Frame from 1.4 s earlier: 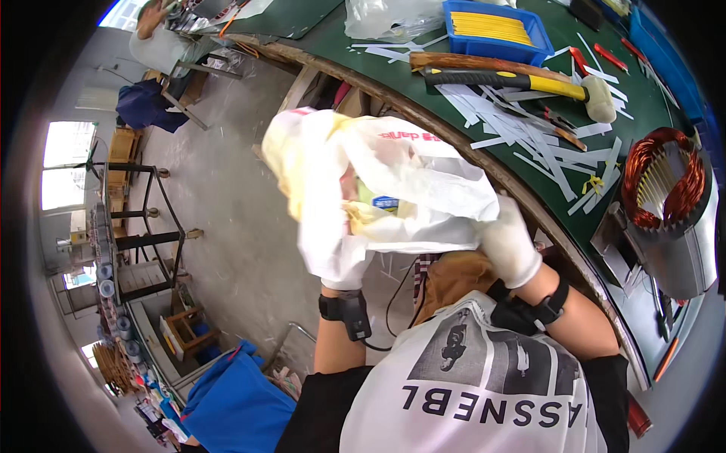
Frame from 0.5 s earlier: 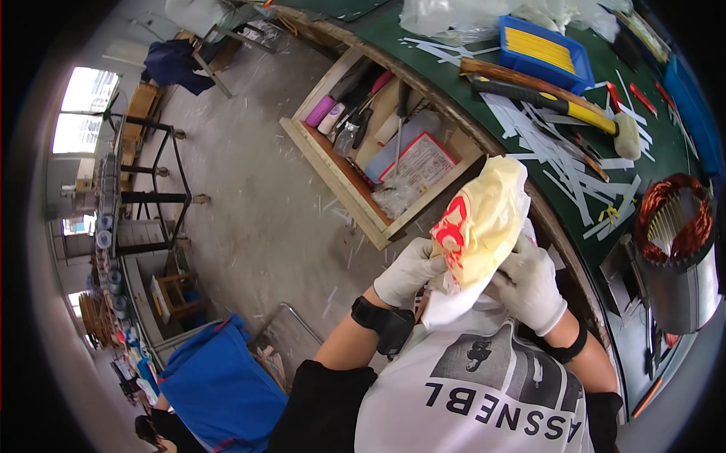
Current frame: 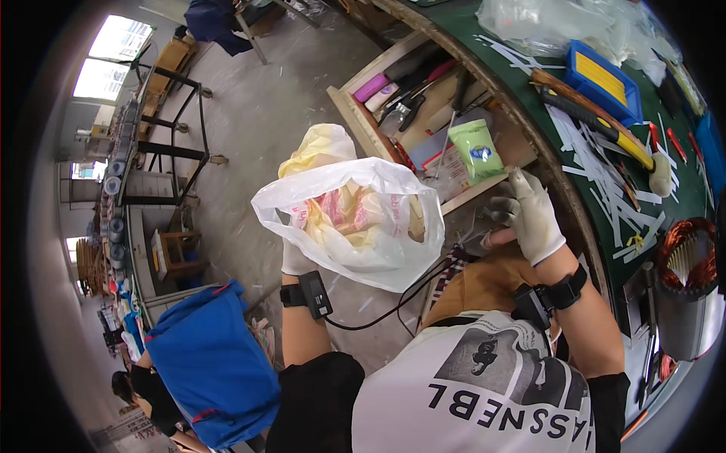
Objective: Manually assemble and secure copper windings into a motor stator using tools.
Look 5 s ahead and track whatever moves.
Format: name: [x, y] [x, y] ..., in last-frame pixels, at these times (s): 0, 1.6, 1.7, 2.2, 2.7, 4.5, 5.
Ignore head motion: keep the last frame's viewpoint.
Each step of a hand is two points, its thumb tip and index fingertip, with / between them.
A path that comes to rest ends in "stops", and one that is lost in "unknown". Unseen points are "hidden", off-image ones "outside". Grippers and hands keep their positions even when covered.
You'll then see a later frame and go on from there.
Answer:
yellow and white plastic bag: [346, 215] [238, 168] [345, 261] [425, 220] [491, 276] [586, 214] [569, 244]
green snack packet with pastry: [475, 151] [457, 152] stops
left hand: [297, 209]/[313, 193] [255, 210]/[257, 216] [330, 234]/[325, 234] [462, 288]/[466, 276] [479, 273]/[481, 258] [421, 178]/[448, 160] [492, 188]/[470, 158]
right hand: [516, 174]/[508, 173] [546, 230]/[538, 228] [540, 237]/[533, 235] [457, 278]/[449, 238] [495, 284]/[482, 278] [663, 324]/[674, 259] [663, 299]/[655, 260]

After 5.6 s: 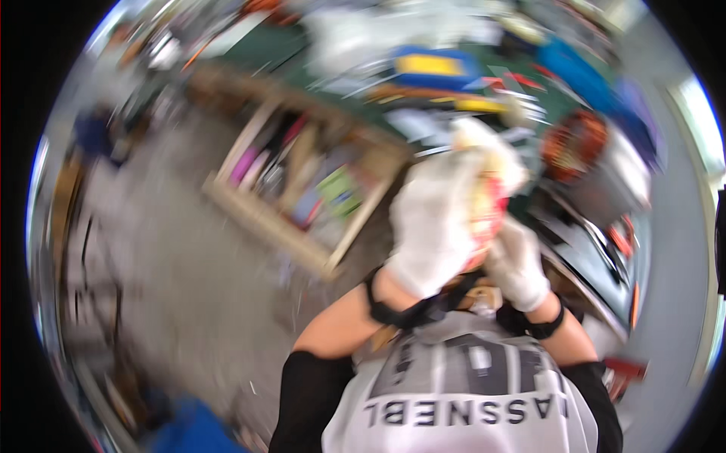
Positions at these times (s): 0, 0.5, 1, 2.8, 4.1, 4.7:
yellow and white plastic bag: [488, 193] [601, 268] outside hidden hidden hidden
green snack packet with pastry: [339, 191] [339, 191] [339, 191] [339, 191] [474, 271] [505, 283]
left hand: [481, 202]/[478, 162] [582, 260]/[594, 228] [579, 302]/[581, 297] [464, 250]/[460, 240] [365, 262]/[357, 253] [290, 249]/[292, 241]
right hand: [482, 240]/[472, 220] [606, 316]/[614, 270] outside [647, 395]/[647, 398] [473, 259]/[465, 254] [519, 269]/[510, 265]

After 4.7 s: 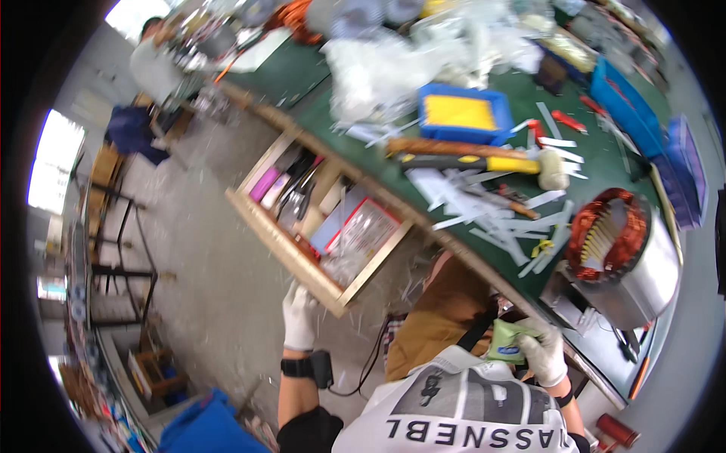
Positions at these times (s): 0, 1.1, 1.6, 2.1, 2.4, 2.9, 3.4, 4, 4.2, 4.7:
green snack packet with pastry: [508, 341] [499, 339] [491, 347] [488, 344] [486, 342] [482, 339] [451, 302] [473, 299] [477, 301] [488, 305]
left hand: [303, 285]/[307, 273] [587, 191]/[538, 6] [188, 91]/[200, 30] [227, 59]/outside [591, 19]/outside [564, 248]/[560, 207] [460, 276]/[454, 267] [499, 288]/[504, 278] [504, 295]/[511, 287] [521, 278]/[515, 284]
right hand: [519, 339]/[512, 332] [513, 347]/[513, 329] [507, 333]/[504, 315] [539, 299]/[536, 282] [520, 313]/[518, 296] [505, 343]/[503, 326] [504, 289]/[496, 268] [496, 304]/[501, 285] [508, 303]/[514, 287] [525, 289]/[527, 282]

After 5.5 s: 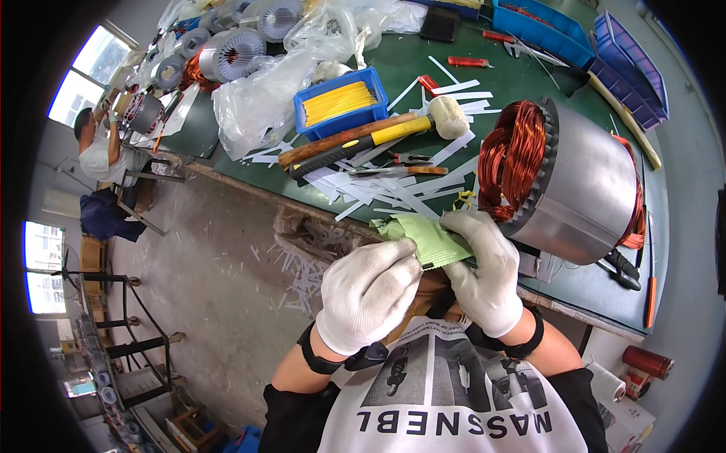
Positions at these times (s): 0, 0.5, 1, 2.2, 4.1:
green snack packet with pastry: [424, 239] [414, 251] hidden hidden [413, 208]
left hand: [412, 268]/[413, 262] [409, 271]/[410, 267] [417, 261]/[416, 268] [412, 258]/[419, 245] [410, 245]/[397, 214]
right hand: [443, 259]/[446, 221] [432, 277]/[427, 251] [432, 277]/[428, 249] [429, 259]/[426, 247] [428, 256]/[431, 241]

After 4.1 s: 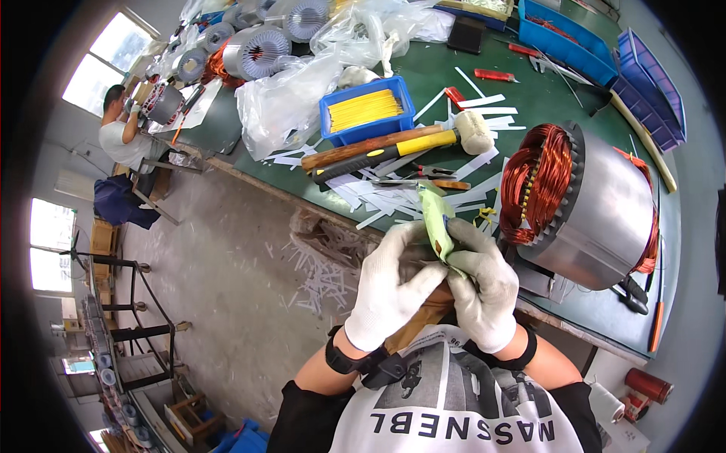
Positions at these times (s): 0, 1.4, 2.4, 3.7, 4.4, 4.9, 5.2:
green snack packet with pastry: [437, 223] [435, 251] [443, 277] [463, 264] [458, 272] [458, 287] [424, 387]
left hand: [431, 259]/[420, 227] [426, 272]/[430, 266] [429, 286]/[430, 278] [424, 258]/[437, 242] [411, 268]/[417, 252] [415, 286]/[421, 265] [386, 418]/[391, 409]
right hand: [448, 271]/[453, 257] [456, 266]/[452, 247] [438, 303]/[434, 253] [466, 281]/[463, 243] [459, 287]/[459, 258] [449, 315]/[451, 270] [471, 401]/[440, 368]

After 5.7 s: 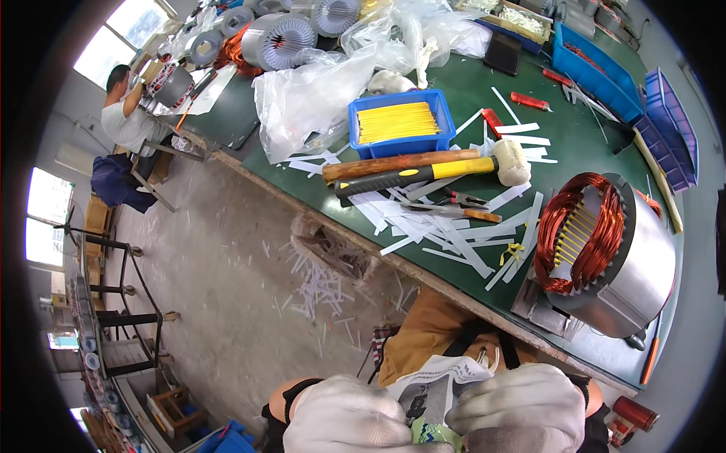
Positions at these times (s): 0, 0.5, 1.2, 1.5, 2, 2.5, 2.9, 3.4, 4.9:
green snack packet with pastry: [437, 434] outside [436, 442] [465, 420] [465, 420] [465, 409] [472, 341] [408, 137] [514, 98]
left hand: outside outside outside outside outside [452, 429]/[464, 440] [434, 362]/[433, 324] [378, 152]/[371, 130] [466, 107]/[480, 90]
right hand: outside/[451, 434] outside outside [507, 430]/[506, 414] [509, 439]/[506, 418] [502, 428]/[503, 402] [465, 372]/[471, 318] [486, 363]/[489, 320] [528, 378]/[530, 355]

